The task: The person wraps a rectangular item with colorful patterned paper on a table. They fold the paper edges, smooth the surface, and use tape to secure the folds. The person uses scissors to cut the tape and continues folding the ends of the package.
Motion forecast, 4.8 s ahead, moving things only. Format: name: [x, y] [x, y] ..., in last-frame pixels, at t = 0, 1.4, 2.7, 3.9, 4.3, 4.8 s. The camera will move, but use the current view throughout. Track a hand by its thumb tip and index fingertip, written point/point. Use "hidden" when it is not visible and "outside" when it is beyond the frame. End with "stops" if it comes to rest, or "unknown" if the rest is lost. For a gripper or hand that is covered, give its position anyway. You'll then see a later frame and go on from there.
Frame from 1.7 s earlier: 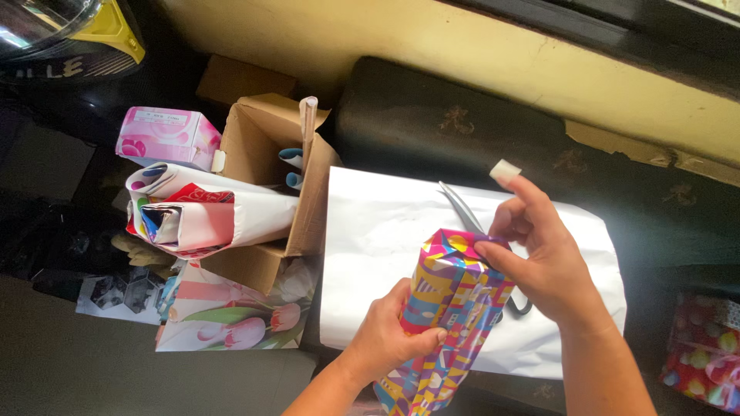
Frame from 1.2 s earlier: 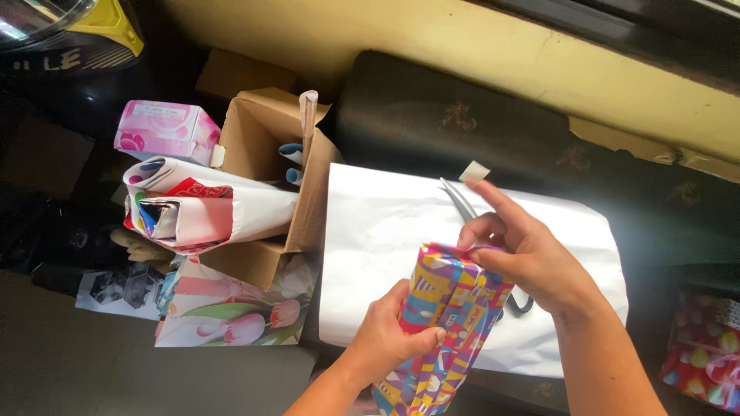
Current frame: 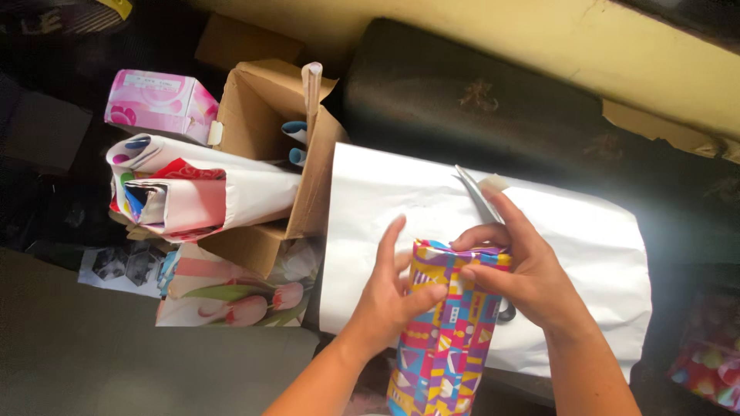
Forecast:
package wrapped in colorful patterned paper: [446, 329] [439, 348] [432, 335] [450, 251] [509, 251] [446, 300]
small piece of tape: [494, 184] [466, 292] [462, 276] hidden hidden hidden
left hand: [440, 295]/[407, 227] [459, 322]/[447, 285] [446, 312]/[443, 278] [359, 221]/[332, 209] [388, 277]/[347, 202] [441, 288]/[434, 239]
right hand: [468, 273]/[481, 194] [476, 290]/[472, 286] [490, 285]/[481, 246] [411, 285]/[419, 258] [490, 299]/[494, 254] [471, 295]/[478, 247]

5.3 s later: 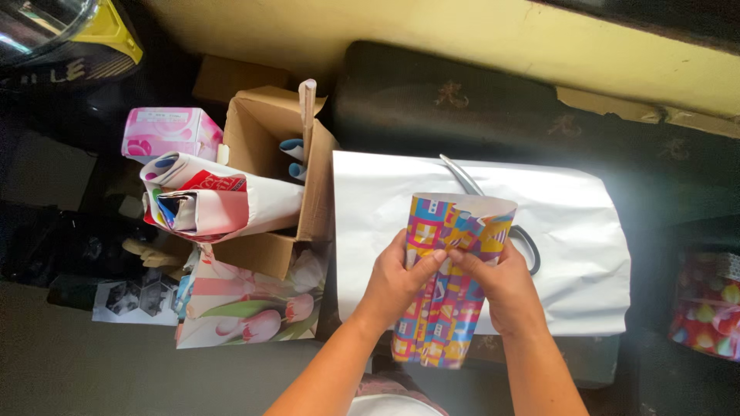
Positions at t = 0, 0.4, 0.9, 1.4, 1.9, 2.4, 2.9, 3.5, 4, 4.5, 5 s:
package wrapped in colorful patterned paper: [447, 281] [436, 293] [427, 290] [432, 288] [421, 288] [419, 292] [423, 288] stops
left hand: [442, 255]/[437, 238] [432, 262]/[432, 246] [422, 262]/[420, 246] [429, 262]/[424, 249] [414, 252]/[409, 244] [411, 253]/[411, 246] [419, 252]/[416, 250] [396, 231]/[412, 247] [404, 231]/[393, 225] [408, 223]/[394, 223] [414, 220]/[396, 212]
right hand: [456, 254]/[462, 234] [456, 240]/[458, 233] [457, 268]/[491, 204] [446, 249]/[473, 213] [457, 240]/[460, 225] [447, 256]/[445, 238] [439, 247]/[440, 237] [434, 240]/[435, 233] [432, 231]/[435, 226] [429, 229]/[444, 214] [433, 226]/[449, 220]

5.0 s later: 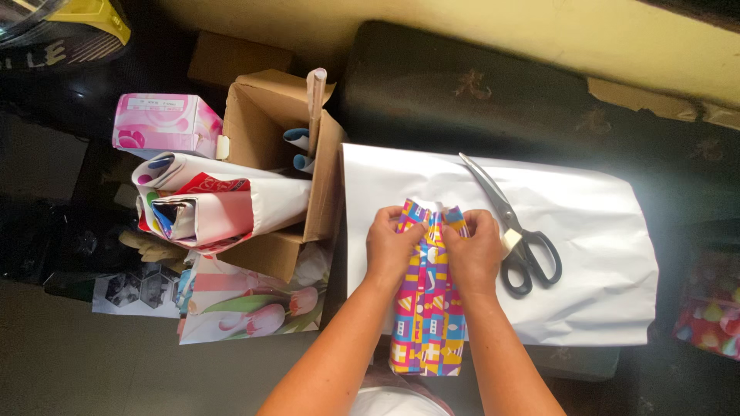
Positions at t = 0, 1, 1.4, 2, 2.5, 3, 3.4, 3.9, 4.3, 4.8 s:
left hand: [426, 224]/[406, 213] [429, 228]/[416, 222] [420, 225]/[413, 220] [425, 224]/[416, 218] [429, 228]/[414, 221] [423, 225]/[410, 221] [421, 224]/[410, 219] [430, 233]/[418, 226] stops
right hand: [445, 229]/[462, 223] [435, 224]/[445, 221] [440, 235]/[448, 221] [438, 229]/[452, 215] [447, 230]/[458, 216] [442, 246]/[442, 232] [430, 260]/[434, 231] [446, 218]/[445, 214] [454, 214]/[448, 219] [449, 231]/[464, 206]

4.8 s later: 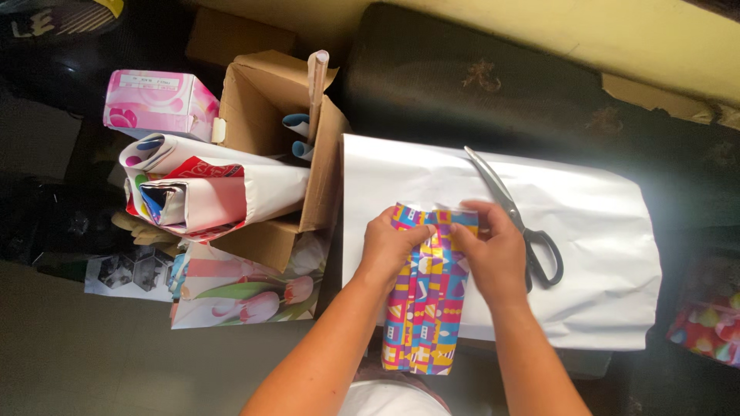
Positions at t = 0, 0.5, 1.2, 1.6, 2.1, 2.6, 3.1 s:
right hand: [453, 228]/[470, 203] [454, 240]/[447, 218] [427, 260]/[435, 227] [451, 245]/[453, 227] [452, 246]/[452, 232] [433, 213]/[431, 215] [439, 241]/[436, 219]

